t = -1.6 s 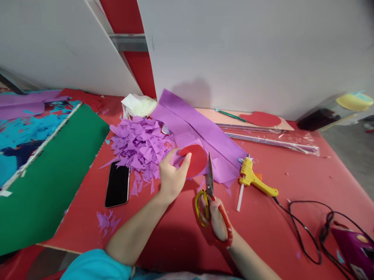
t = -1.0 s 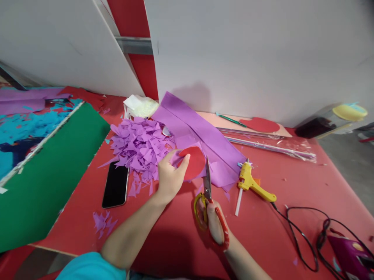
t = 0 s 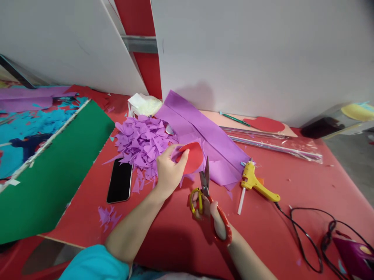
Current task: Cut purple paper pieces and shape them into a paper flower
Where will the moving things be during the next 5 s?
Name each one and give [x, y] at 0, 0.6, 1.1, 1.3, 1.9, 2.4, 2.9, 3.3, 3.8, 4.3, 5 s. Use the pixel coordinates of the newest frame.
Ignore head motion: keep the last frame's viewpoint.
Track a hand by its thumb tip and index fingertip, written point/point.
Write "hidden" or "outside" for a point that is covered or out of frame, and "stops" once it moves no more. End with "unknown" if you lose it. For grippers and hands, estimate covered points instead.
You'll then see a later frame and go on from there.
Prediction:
scissors with red and yellow handles: [206, 195] [207, 195] [208, 193] [208, 193] [210, 190] [212, 190] stops
red petal template stacked on purple paper: [190, 158] [194, 163] [197, 165] [198, 166] [199, 165] [202, 167] stops
left hand: [186, 150]/[186, 149] [192, 156]/[193, 154] [194, 157]/[196, 157] [196, 158]/[197, 157] [196, 158]/[197, 157] [199, 159]/[198, 157] stops
right hand: [216, 201]/[194, 202] [218, 200]/[194, 199] [220, 200]/[193, 196] [220, 199]/[195, 195] [221, 198]/[197, 194] [222, 197]/[198, 193] [221, 199]/[197, 192] [222, 198]/[199, 193] [221, 197]/[198, 194] [222, 197]/[199, 197] [221, 196]/[203, 201]

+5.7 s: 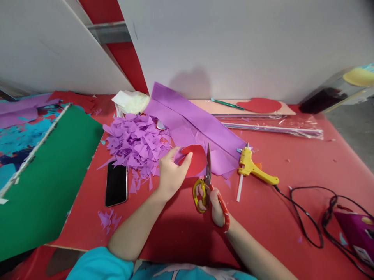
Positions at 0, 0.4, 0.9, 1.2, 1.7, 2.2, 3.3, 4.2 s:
red petal template stacked on purple paper: [193, 160] [192, 160] [188, 160] [187, 161] [188, 164] [190, 165] stops
right hand: [213, 190]/[200, 197] [212, 190]/[202, 199] [213, 189]/[195, 194] [214, 190]/[193, 189] [215, 191]/[193, 187] [216, 192]/[195, 194] [216, 192]/[200, 200] [216, 193]/[196, 195]

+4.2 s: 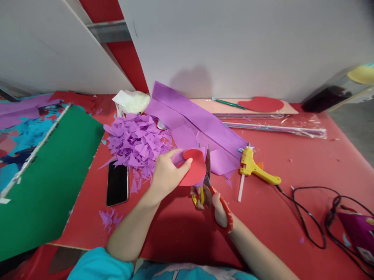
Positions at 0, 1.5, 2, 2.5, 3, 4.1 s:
left hand: [191, 159]/[190, 154] [191, 161]/[192, 157] [191, 162]/[192, 158] [192, 161]/[193, 155] [193, 161]/[193, 157] [193, 166]/[194, 161]

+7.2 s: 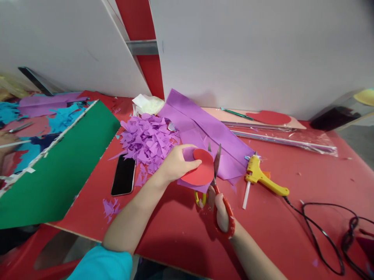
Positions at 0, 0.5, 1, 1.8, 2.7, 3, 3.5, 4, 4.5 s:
scissors with red and yellow handles: hidden hidden [216, 184] [214, 180] [214, 180] [225, 184] [215, 174] stops
red petal template stacked on purple paper: [198, 168] [198, 169] [198, 168] [193, 166] [184, 159] [181, 159] [184, 162] [187, 164] [190, 163]
left hand: [202, 162]/[202, 156] [202, 163]/[203, 157] [202, 163]/[203, 156] [198, 160]/[200, 154] [189, 154]/[190, 150] [186, 154]/[187, 151] [188, 155]/[192, 150] [193, 158]/[194, 154] [196, 157]/[197, 153]

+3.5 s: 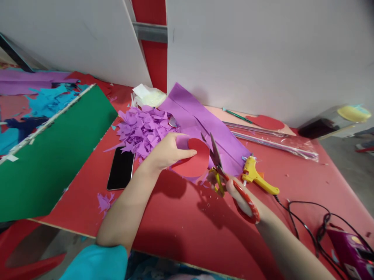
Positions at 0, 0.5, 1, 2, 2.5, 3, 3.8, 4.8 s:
red petal template stacked on purple paper: [192, 159] [195, 161] [198, 160] stops
left hand: [198, 152]/[200, 147] [202, 155]/[202, 151] [205, 154]/[205, 150] [206, 156]/[207, 152] [206, 157]/[207, 153] [205, 158]/[207, 154] [207, 157]/[207, 150] [206, 157]/[207, 151]
right hand: [226, 181]/[210, 182] [224, 181]/[213, 185] [224, 178]/[205, 178] [226, 179]/[209, 184] [229, 183]/[208, 184] [228, 185]/[207, 180] [230, 183]/[209, 182] [233, 185]/[223, 195]

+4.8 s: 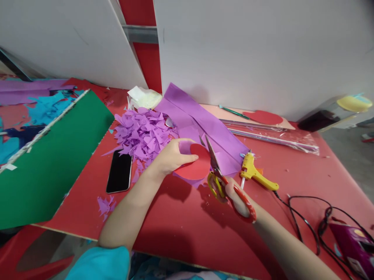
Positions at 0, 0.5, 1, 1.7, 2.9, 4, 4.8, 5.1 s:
scissors with red and yellow handles: [218, 175] hidden hidden [219, 180] [221, 182] [230, 184] [223, 185] [226, 186]
red petal template stacked on purple paper: [193, 163] [194, 167] [194, 169] [194, 168] [194, 170] [194, 172] [191, 189] [197, 205]
left hand: [200, 157]/[201, 150] [199, 162]/[202, 158] [200, 164]/[204, 159] [199, 163]/[204, 158] [199, 166]/[204, 164] [199, 168]/[199, 166] [199, 189]/[203, 176] [203, 203]/[207, 183]

